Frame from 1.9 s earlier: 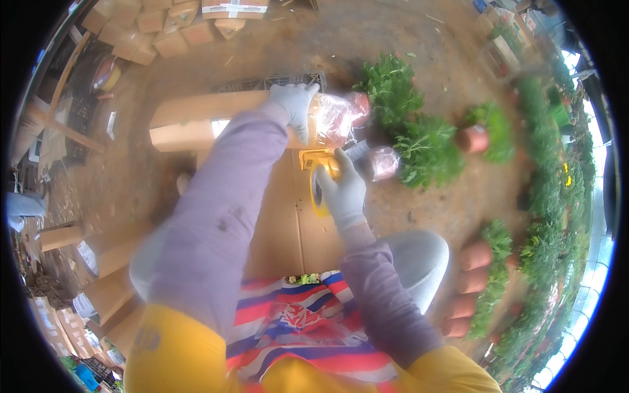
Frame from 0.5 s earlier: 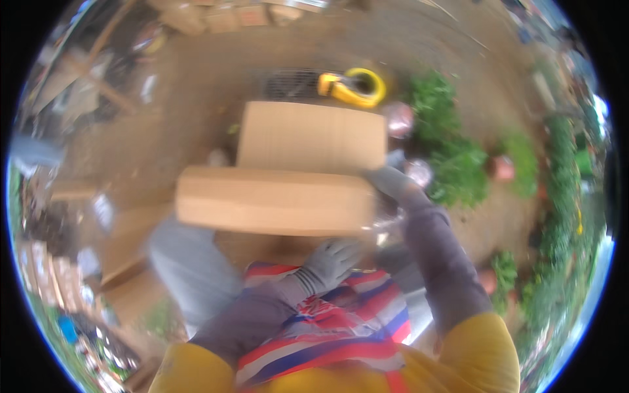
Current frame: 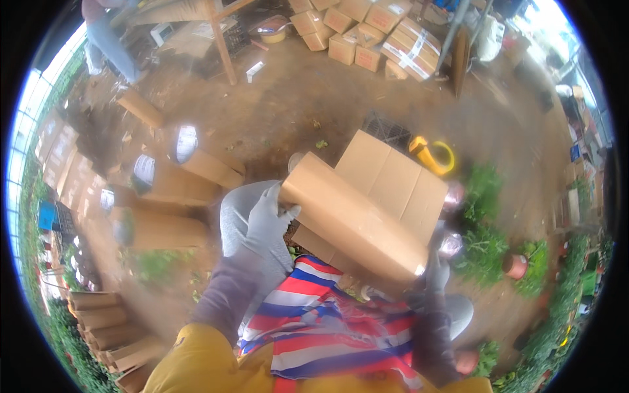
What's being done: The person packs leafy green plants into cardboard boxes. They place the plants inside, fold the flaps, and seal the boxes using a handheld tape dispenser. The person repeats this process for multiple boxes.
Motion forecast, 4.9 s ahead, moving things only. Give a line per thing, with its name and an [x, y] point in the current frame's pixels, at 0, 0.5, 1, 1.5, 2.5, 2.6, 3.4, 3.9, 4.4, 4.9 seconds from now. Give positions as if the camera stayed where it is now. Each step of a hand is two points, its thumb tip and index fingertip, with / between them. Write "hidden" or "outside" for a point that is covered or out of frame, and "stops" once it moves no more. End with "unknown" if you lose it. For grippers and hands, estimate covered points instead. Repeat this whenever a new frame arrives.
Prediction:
plant rolled in a cardboard tube: [354, 221] [421, 128] [242, 83] [227, 119] stops
white shipping label: hidden hidden hidden hidden [438, 229] [456, 218] [207, 75] [220, 79] [226, 88] [217, 75]
left hand: [303, 212]/[287, 195] [318, 159]/[312, 119] [241, 48]/[242, 49] [211, 112]/[210, 109] [363, 165]/[365, 154] [371, 164]/[373, 153] [193, 88]/[194, 87] [208, 72]/[217, 70] [214, 83]/[223, 82] [202, 74]/[204, 52]
right hand: [430, 255]/[430, 252] [424, 209]/[400, 194] [453, 194]/[441, 184] [484, 250]/[482, 244] [424, 217]/[424, 214] [437, 217]/[441, 213] [361, 217]/[380, 201] [362, 223]/[382, 205] stops

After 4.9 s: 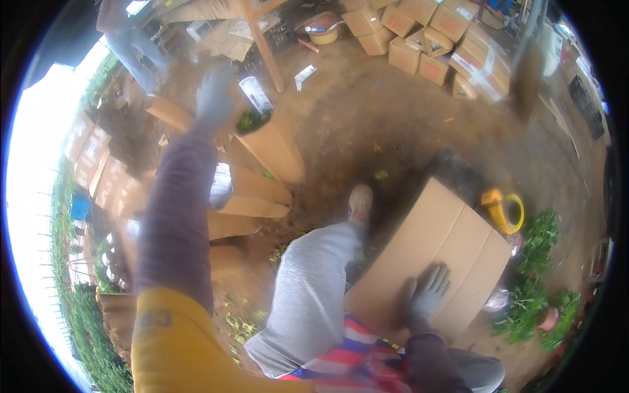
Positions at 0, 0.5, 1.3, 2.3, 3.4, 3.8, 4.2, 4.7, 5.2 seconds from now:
white shipping label: [255, 94] [237, 98] [243, 115] [241, 120] stops
leafy plant in a plastic-wrapped pot: [517, 310] [517, 310] [517, 310] [517, 310] [514, 304] [514, 305] [519, 314] [560, 277] [436, 238]
creased cardboard sheet: [432, 260] [432, 260] [432, 260] [432, 260] [432, 260] [432, 260] [432, 260] [432, 260] [393, 283]
left hand: [236, 92]/[236, 64] [217, 110]/[215, 102] [245, 111]/[238, 98] [396, 323]/[415, 315] [379, 308]/[380, 303] [382, 319]/[385, 308] [382, 312]/[384, 305] [441, 320]/[454, 287] [458, 309]/[456, 283]
right hand: [413, 281]/[437, 265] [412, 283]/[437, 267] [411, 282]/[438, 267] [427, 342]/[428, 337] [504, 303]/[492, 288] [498, 298]/[494, 287] [495, 316]/[493, 304] [508, 334]/[514, 315] [486, 309]/[483, 288]

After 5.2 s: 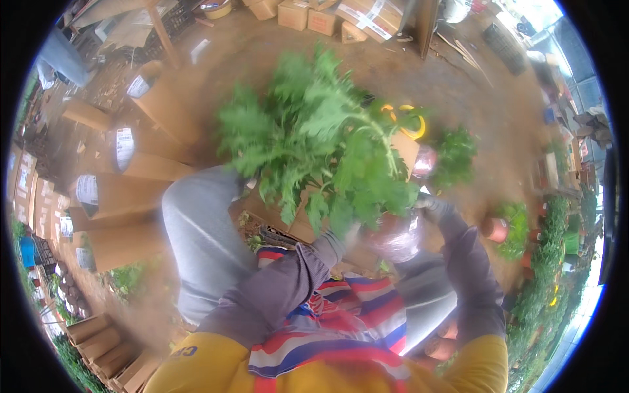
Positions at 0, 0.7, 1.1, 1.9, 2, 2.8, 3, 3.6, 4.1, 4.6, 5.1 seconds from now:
leafy plant in a plastic-wrapped pot: [329, 152] [338, 177] [323, 152] [329, 160] [329, 162] [325, 164] [306, 174] [329, 171] [323, 157] [305, 176] [316, 160]
creased cardboard sheet: [305, 211] [302, 220] [302, 204] [293, 193] [293, 194] [286, 201] [287, 211] [291, 217] [287, 203] [288, 225] [282, 197]
left hand: [373, 214]/[365, 191] [342, 247]/[351, 238] [321, 226]/[321, 227] [356, 231]/[364, 221] [357, 231]/[366, 218] [344, 229]/[355, 219] [340, 238]/[339, 235] [343, 242]/[347, 236] [342, 243]/[345, 237] [344, 244]/[349, 234] [355, 218]/[356, 214]
right hand: [407, 209]/[398, 192] [413, 234]/[404, 207] [377, 217]/[388, 194] [406, 231]/[401, 211] [409, 233]/[404, 212] [395, 224]/[392, 215] [385, 223]/[381, 209] [405, 237]/[392, 200] [401, 223]/[391, 196] [399, 236]/[382, 206] [403, 214]/[401, 203]

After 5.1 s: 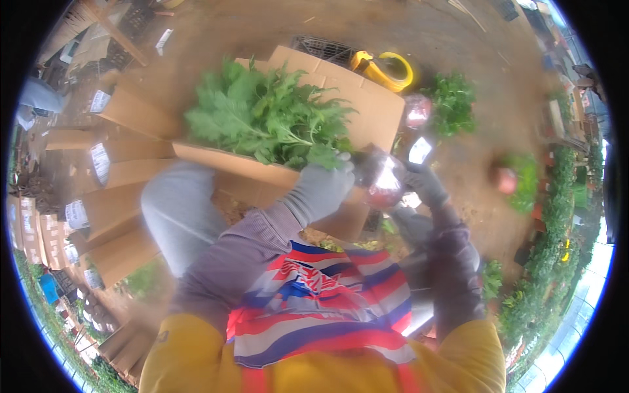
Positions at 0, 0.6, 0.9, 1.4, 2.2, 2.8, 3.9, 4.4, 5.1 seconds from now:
leafy plant in a plastic-wrapped pot: [293, 128] [301, 104] [324, 93] [347, 72] [308, 97] [298, 107] [293, 114] [288, 130] [296, 101]
creased cardboard sheet: [265, 172] [265, 144] [282, 140] [307, 121] [276, 136] [273, 144] [273, 155] [270, 175] [276, 141]
left hand: [341, 186]/[342, 181] [369, 173]/[365, 166] [389, 169]/[388, 154] [387, 160]/[396, 139] [344, 162]/[363, 136] [347, 174]/[359, 127] [352, 156]/[346, 149] [342, 181]/[339, 173] [337, 155]/[349, 125]
right hand: [397, 174]/[395, 161] [379, 164]/[397, 144] [403, 160]/[410, 143] [419, 135]/[416, 138] [389, 179]/[390, 145] [386, 173]/[395, 134] [386, 157]/[394, 133] [372, 165]/[384, 144] [377, 122]/[377, 118]

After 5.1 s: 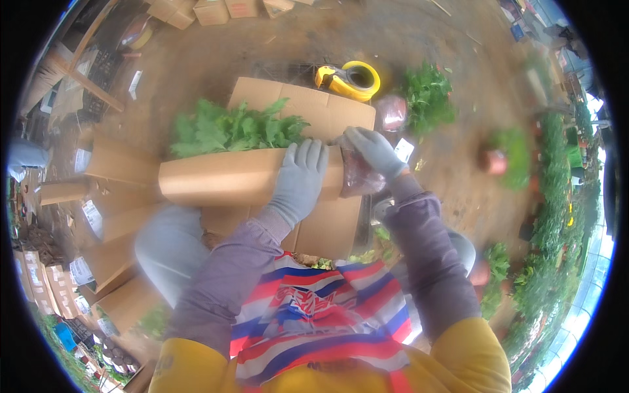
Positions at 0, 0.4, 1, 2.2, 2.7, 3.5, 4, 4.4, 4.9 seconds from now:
yellow tape dispenser: [351, 81] [346, 81] [366, 119] [364, 255] [354, 71] [351, 78] stops
leafy plant in a plastic-wrapped pot: [263, 133] [258, 134] [252, 130] [257, 125] [256, 134] [260, 133] [258, 131] [257, 136] [270, 168]
creased cardboard sheet: [251, 177] [254, 178] [252, 176] [250, 171] [251, 179] [251, 176] [250, 175] [248, 182] [268, 207]
left hand: [314, 179]/[320, 147] [323, 193]/[323, 152] [330, 187]/[325, 153] [324, 167]/[343, 145] [322, 181]/[329, 155] [319, 176]/[329, 147] [318, 178]/[330, 143] [317, 175]/[331, 150] [286, 157]/[277, 139]
right hand: [348, 139]/[348, 133] [362, 99]/[363, 83] [385, 107]/[377, 92] [369, 234]/[377, 210] [361, 91]/[354, 78] [331, 193]/[339, 157] [329, 207]/[332, 199] [356, 158]/[357, 148] [354, 180]/[357, 163]

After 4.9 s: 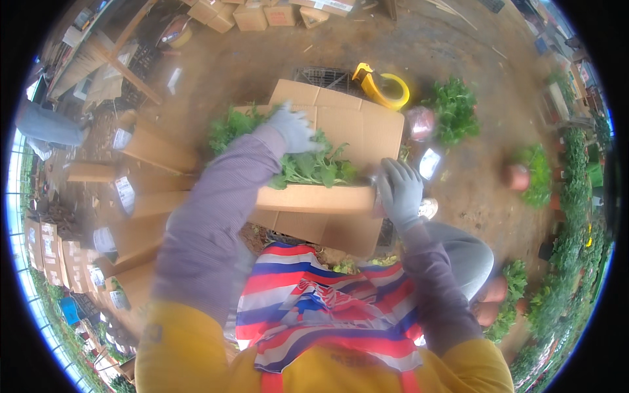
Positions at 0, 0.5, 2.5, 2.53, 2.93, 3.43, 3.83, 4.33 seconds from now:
leafy plant in a plastic-wrapped pot: [305, 162] [304, 165] [305, 164] [305, 164] [310, 144] [316, 125] [254, 128] [312, 125]
creased cardboard sheet: [300, 197] [295, 196] [289, 196] [289, 197] [288, 177] [291, 163] [291, 165] [292, 155]
left hand: [320, 153]/[313, 137] [283, 162]/[280, 169] [282, 167]/[285, 159] [281, 168]/[285, 159] [281, 154]/[288, 154] [289, 112]/[284, 108] [324, 147]/[314, 139] [257, 159]/[274, 137]
right hand: [382, 177]/[385, 162] [370, 181]/[377, 158] [355, 223]/[349, 188] [352, 224]/[345, 190] [353, 194]/[349, 151] [356, 179]/[348, 141] [354, 173]/[346, 137] [353, 160]/[344, 137]

